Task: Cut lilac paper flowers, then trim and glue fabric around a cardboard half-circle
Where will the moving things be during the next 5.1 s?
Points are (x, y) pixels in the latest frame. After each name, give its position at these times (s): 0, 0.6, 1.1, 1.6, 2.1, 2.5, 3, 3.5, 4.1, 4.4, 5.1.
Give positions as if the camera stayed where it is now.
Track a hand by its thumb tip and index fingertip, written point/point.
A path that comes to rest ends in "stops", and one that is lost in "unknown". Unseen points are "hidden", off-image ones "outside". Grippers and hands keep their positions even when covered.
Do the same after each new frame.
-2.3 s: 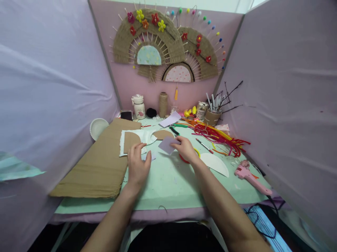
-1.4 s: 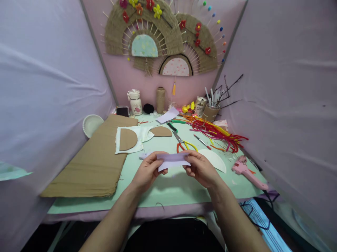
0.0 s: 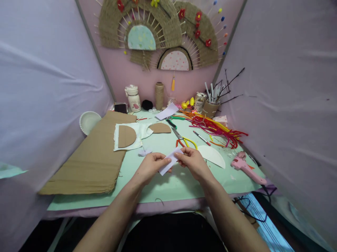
lilac paper strip: (171, 161) (171, 161) (175, 167) (177, 166) (175, 178) (185, 163) (176, 183) (158, 145) (163, 143) (162, 144) (157, 141)
red and yellow handled scissors: (180, 138) (180, 138) (180, 138) (180, 138) (180, 138) (180, 138) (180, 138) (179, 138) (182, 147) (185, 144) (188, 140)
left hand: (173, 158)/(172, 162) (173, 159)/(171, 163) (174, 162)/(176, 167) (173, 163)/(172, 171) (175, 167)/(177, 167) (175, 174)/(175, 180) (178, 176)/(173, 183) (156, 144)/(153, 148) (161, 142)/(157, 147) (160, 144)/(158, 148) (165, 143)/(164, 146)
right hand: (174, 153)/(178, 156) (174, 154)/(176, 155) (173, 160)/(176, 163) (180, 152)/(180, 157) (177, 158)/(178, 167) (191, 146)/(190, 153) (179, 155)/(180, 162) (180, 142)/(183, 140) (177, 152)/(182, 151) (174, 149)/(184, 148) (179, 146)/(188, 146)

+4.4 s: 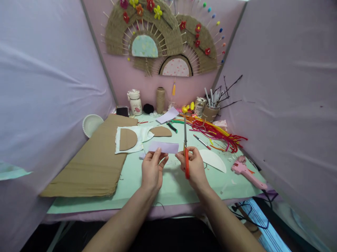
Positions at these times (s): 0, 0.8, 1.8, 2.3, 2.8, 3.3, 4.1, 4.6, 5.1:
lilac paper strip: (164, 147) (158, 145) (159, 140) (160, 143) (164, 145) (164, 146) (166, 146) (166, 147) (167, 149)
red and yellow handled scissors: (186, 148) (189, 144) (181, 152) (177, 156) (176, 156) (177, 157) (180, 159) (183, 164) (186, 168)
left hand: (162, 148)/(160, 151) (167, 147)/(166, 149) (166, 140)/(162, 141) (169, 140)/(166, 146) (169, 144)/(171, 150) (169, 145)/(172, 151) (169, 146)/(173, 151) (170, 147)/(170, 148) (170, 148)/(171, 149)

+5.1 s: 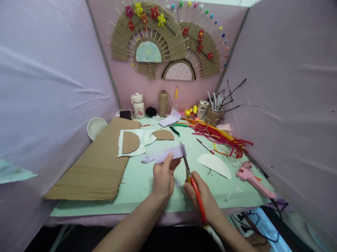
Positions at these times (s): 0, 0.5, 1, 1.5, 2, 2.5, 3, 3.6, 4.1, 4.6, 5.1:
lilac paper strip: (170, 153) (172, 155) (171, 157) (172, 160) (172, 157) (172, 158) (173, 163) (176, 160) (177, 162) (177, 167) (179, 169)
red and yellow handled scissors: (189, 174) (192, 176) (195, 183) (197, 191) (195, 190) (196, 193) (199, 201) (196, 199) (199, 202) (199, 209) (198, 211)
left hand: (173, 153)/(174, 154) (176, 155)/(176, 156) (175, 156)/(177, 159) (175, 159)/(178, 163) (183, 162)/(184, 167) (181, 166)/(182, 170) (179, 174)/(178, 179) (179, 171)/(180, 181) (177, 172)/(178, 184) (173, 180)/(172, 192) (171, 180)/(170, 192)
right hand: (181, 182)/(190, 187) (185, 186)/(193, 191) (189, 194)/(199, 197) (192, 205)/(203, 206) (188, 203)/(199, 203) (193, 207)/(203, 208) (199, 223)/(211, 218) (192, 219)/(205, 215) (197, 221)/(209, 217) (198, 232)/(211, 224) (202, 238)/(211, 225)

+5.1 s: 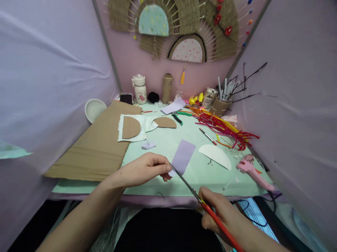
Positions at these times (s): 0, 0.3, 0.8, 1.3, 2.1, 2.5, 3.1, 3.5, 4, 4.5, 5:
lilac paper strip: (182, 157) (183, 157) (183, 156) (183, 157) (182, 158) (181, 157) (183, 156) (186, 154) (181, 153) (177, 154) (175, 152)
red and yellow handled scissors: (197, 197) (198, 197) (198, 197) (198, 197) (195, 196) (196, 196) (197, 194) (197, 191) (193, 187) (191, 188) (189, 185)
left hand: (173, 167)/(170, 179) (174, 167)/(171, 179) (175, 166)/(172, 178) (175, 166)/(172, 179) (175, 169)/(173, 181) (177, 169)/(174, 180) (175, 162)/(173, 166) (179, 161)/(177, 163) (181, 162)/(178, 165) (179, 157)/(179, 165) (176, 155)/(175, 162)
right hand: (199, 222)/(209, 211) (196, 219)/(209, 210) (194, 217)/(207, 211) (197, 218)/(208, 211) (193, 216)/(206, 210) (192, 215)/(207, 209) (191, 209)/(207, 208) (193, 205)/(207, 205) (191, 207)/(201, 203) (188, 199)/(195, 201) (186, 200)/(191, 199)

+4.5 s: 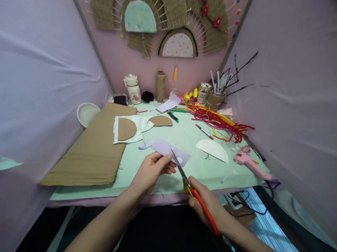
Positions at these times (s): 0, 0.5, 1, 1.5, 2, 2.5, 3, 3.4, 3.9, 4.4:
lilac paper strip: (171, 152) (169, 151) (169, 154) (171, 156) (171, 155) (169, 156) stops
left hand: (173, 155)/(174, 162) (170, 153)/(170, 160) (173, 157)/(174, 159) (174, 158)/(178, 161) (172, 158)/(176, 163) (169, 159)/(172, 162) (168, 159)/(171, 164) (167, 160)/(170, 164) (164, 156)/(167, 163) (173, 158)/(176, 166)
right hand: (184, 196)/(193, 197) (182, 197)/(188, 196) (187, 193)/(184, 191) (187, 192)/(187, 192) (186, 193)/(186, 194) (187, 197)/(188, 196) (188, 199)/(189, 196) (187, 200)/(196, 200) (187, 203)/(199, 201) (187, 204)/(199, 201)

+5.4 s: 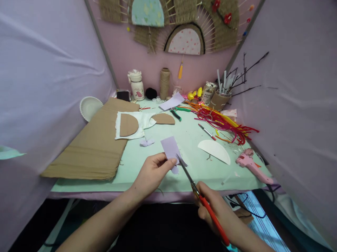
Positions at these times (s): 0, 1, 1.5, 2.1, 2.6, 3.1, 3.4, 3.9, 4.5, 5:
lilac paper strip: (173, 153) (180, 156) (181, 158) (181, 165) (181, 170) (183, 165) (184, 163) (185, 163) (185, 163) (187, 158)
red and yellow handled scissors: (195, 189) (198, 194) (197, 193) (199, 197) (200, 200) (200, 196) (198, 194) (195, 192) (193, 190) (193, 188)
left hand: (176, 159)/(178, 165) (172, 161)/(171, 171) (175, 163)/(174, 173) (173, 167)/(171, 177) (171, 170)/(167, 178) (172, 163)/(172, 171) (173, 162)/(173, 170) (175, 163)/(175, 171) (173, 163)/(173, 170) (176, 160)/(176, 164)
right hand: (191, 208)/(204, 203) (192, 211)/(206, 207) (194, 213)/(206, 206) (203, 215)/(206, 210) (208, 219)/(208, 213) (200, 214)/(206, 209) (201, 212)/(207, 207) (198, 214)/(205, 204) (190, 211)/(204, 203) (191, 207)/(201, 201)

